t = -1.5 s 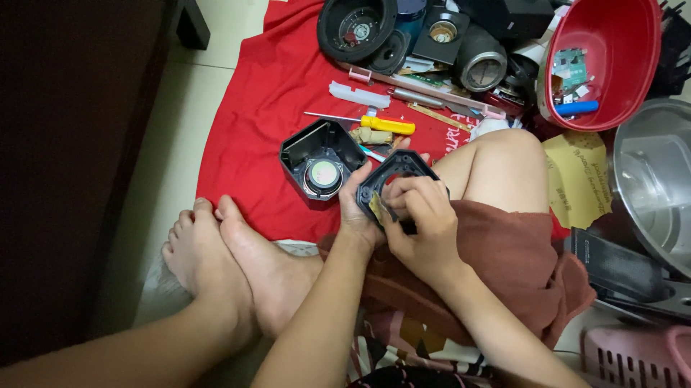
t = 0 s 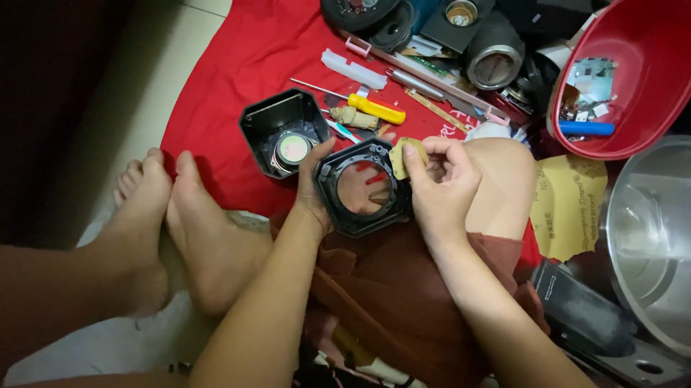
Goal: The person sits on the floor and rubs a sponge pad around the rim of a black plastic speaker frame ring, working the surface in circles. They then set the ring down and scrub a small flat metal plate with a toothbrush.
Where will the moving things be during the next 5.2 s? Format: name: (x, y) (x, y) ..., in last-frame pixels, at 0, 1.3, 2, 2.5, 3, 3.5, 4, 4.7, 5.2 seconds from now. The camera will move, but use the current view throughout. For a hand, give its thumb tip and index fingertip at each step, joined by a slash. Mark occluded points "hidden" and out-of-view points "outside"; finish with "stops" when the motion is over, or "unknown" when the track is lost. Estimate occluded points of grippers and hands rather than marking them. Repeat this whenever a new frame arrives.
black plastic speaker frame ring: (364, 188) (360, 186) (362, 185) (363, 197) (356, 196) (340, 179) (345, 180) (335, 178) (334, 179)
small yellow abrasive pad: (406, 157) (388, 168) (398, 159) (341, 172) (341, 160) (376, 147) (401, 163) (384, 192) (370, 207)
left hand: (333, 130)/(384, 144) (336, 133)/(383, 141) (337, 136)/(383, 142) (331, 145)/(348, 153) (325, 151)/(359, 159) (312, 118)/(347, 141) (316, 121)/(335, 152) (293, 126)/(345, 135) (293, 126)/(340, 138)
right hand: (408, 146)/(418, 151) (382, 159)/(394, 159) (393, 148)/(408, 148) (325, 166)/(338, 157) (332, 154)/(341, 150) (376, 149)/(383, 149) (399, 162)/(413, 164) (392, 180)/(387, 176) (376, 192)/(368, 190)

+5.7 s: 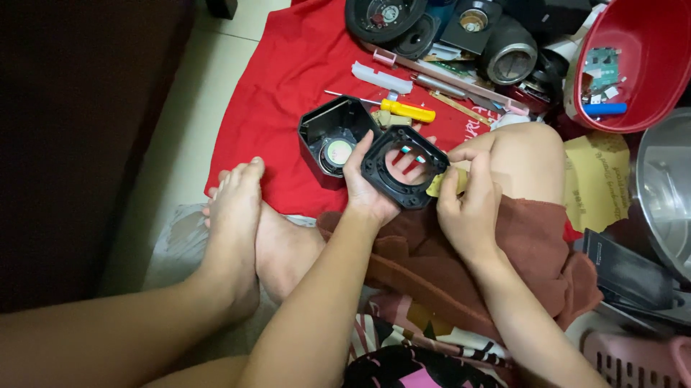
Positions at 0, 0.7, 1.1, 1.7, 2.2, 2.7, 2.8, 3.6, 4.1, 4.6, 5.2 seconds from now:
right hand: (454, 170)/(452, 159) (446, 174)/(442, 168) (456, 169)/(448, 164) (460, 172)/(454, 167) (464, 169)/(460, 161) (462, 167)/(456, 161) (447, 171)/(438, 167) (457, 169)/(457, 160) (440, 172)/(451, 159) (429, 186)/(448, 164) (442, 170)/(447, 168)

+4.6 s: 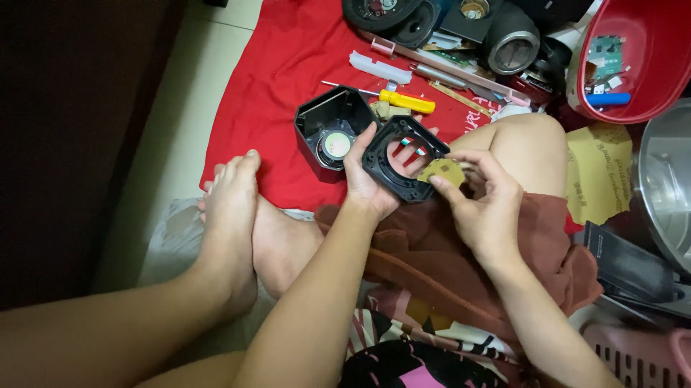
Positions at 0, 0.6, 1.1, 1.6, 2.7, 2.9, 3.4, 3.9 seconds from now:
small yellow abrasive pad: (443, 172) (448, 166) (453, 161) (452, 165) stops
right hand: (428, 180)/(448, 157) (442, 164)/(446, 162) (450, 159)/(464, 147) (448, 160)/(460, 145) (449, 161)/(459, 142) (442, 161)/(451, 144) stops

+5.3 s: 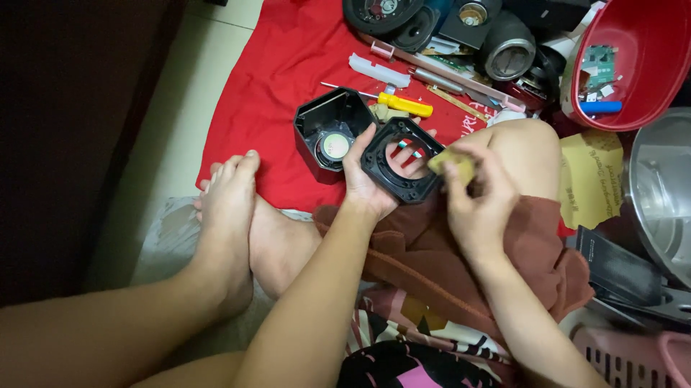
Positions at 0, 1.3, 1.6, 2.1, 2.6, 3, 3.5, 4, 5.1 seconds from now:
small yellow abrasive pad: (451, 165) (446, 166) (417, 172) (401, 168) (415, 162) (414, 156) (434, 104) (378, 163) (418, 137)
left hand: (369, 117)/(400, 127) (371, 117)/(403, 123) (365, 116)/(402, 122) (363, 124)/(393, 141) (356, 120)/(416, 130) (352, 120)/(406, 131) (355, 125)/(406, 138) (354, 127)/(411, 144) (371, 131)/(416, 141)
right hand: (443, 165)/(451, 148) (441, 165)/(452, 146) (404, 176)/(412, 165) (389, 164)/(400, 163) (402, 155)/(406, 153) (394, 155)/(403, 146) (423, 104)/(436, 101) (358, 162)/(370, 154) (426, 133)/(432, 133)

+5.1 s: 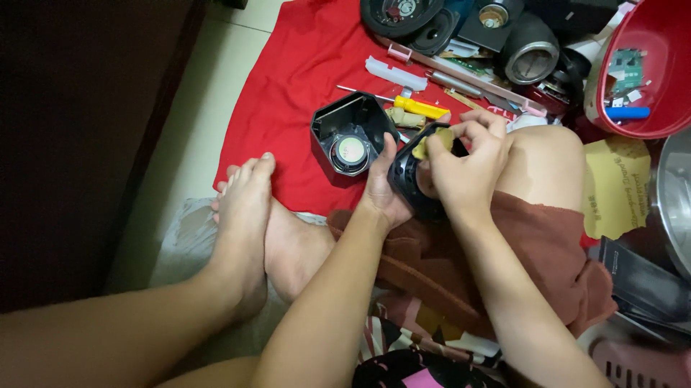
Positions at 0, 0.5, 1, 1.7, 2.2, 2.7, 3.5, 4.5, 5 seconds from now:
black plastic speaker frame ring: (428, 171) (458, 162) (494, 146) (460, 108) (455, 105) (456, 111) (422, 111) (408, 122) (392, 113)
small yellow abrasive pad: (432, 143) (484, 129) (525, 125) (486, 85) (479, 84) (483, 89) (451, 79) (462, 105) (456, 94)
left hand: (384, 136)/(429, 146) (442, 106)/(469, 129) (492, 75)/(473, 125) (288, 74)/(293, 64) (291, 61)/(293, 44) (289, 68)/(295, 51) (400, 85)/(393, 79) (386, 93)/(381, 91) (375, 74)/(375, 74)
right hand: (440, 140)/(446, 140) (479, 121)/(488, 120) (522, 118)/(532, 122) (491, 84)/(494, 87) (484, 81)/(489, 78) (487, 86)/(489, 87) (448, 66)/(456, 73) (455, 97)/(470, 95) (444, 83)/(458, 81)

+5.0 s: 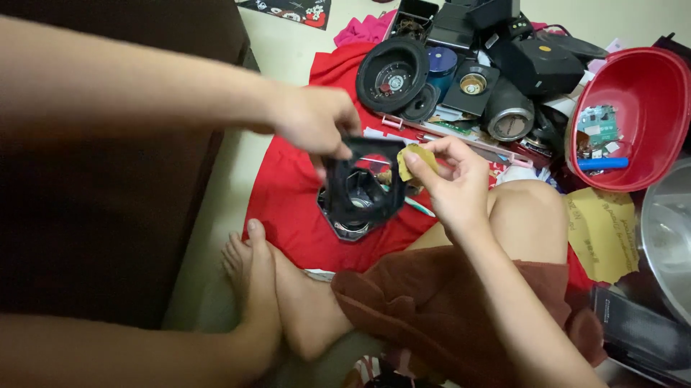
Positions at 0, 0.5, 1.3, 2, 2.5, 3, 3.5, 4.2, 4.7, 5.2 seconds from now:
black plastic speaker frame ring: (365, 180) (358, 173) (383, 170) (376, 173) (381, 175) (382, 178) (421, 173) (487, 217) (457, 195) (425, 258)
small yellow abrasive pad: (416, 162) (402, 150) (427, 154) (420, 157) (425, 161) (426, 165) (470, 165) (529, 197) (494, 167) (408, 208)
left hand: (346, 153)/(350, 149) (283, 140)/(289, 137) (235, 157)/(236, 148) (248, 172)/(247, 162) (256, 210)/(244, 229) (269, 208)/(250, 219) (405, 160)/(369, 168) (530, 152)/(494, 199) (422, 167)/(447, 182) (391, 193)/(421, 238)
right hand: (404, 155)/(416, 152) (390, 154)/(400, 144) (420, 155)/(426, 143) (412, 159)/(421, 148) (409, 154)/(423, 148) (414, 159)/(428, 152) (457, 158)/(471, 153) (518, 190)/(529, 182) (483, 167)/(493, 164) (414, 204)/(415, 201)

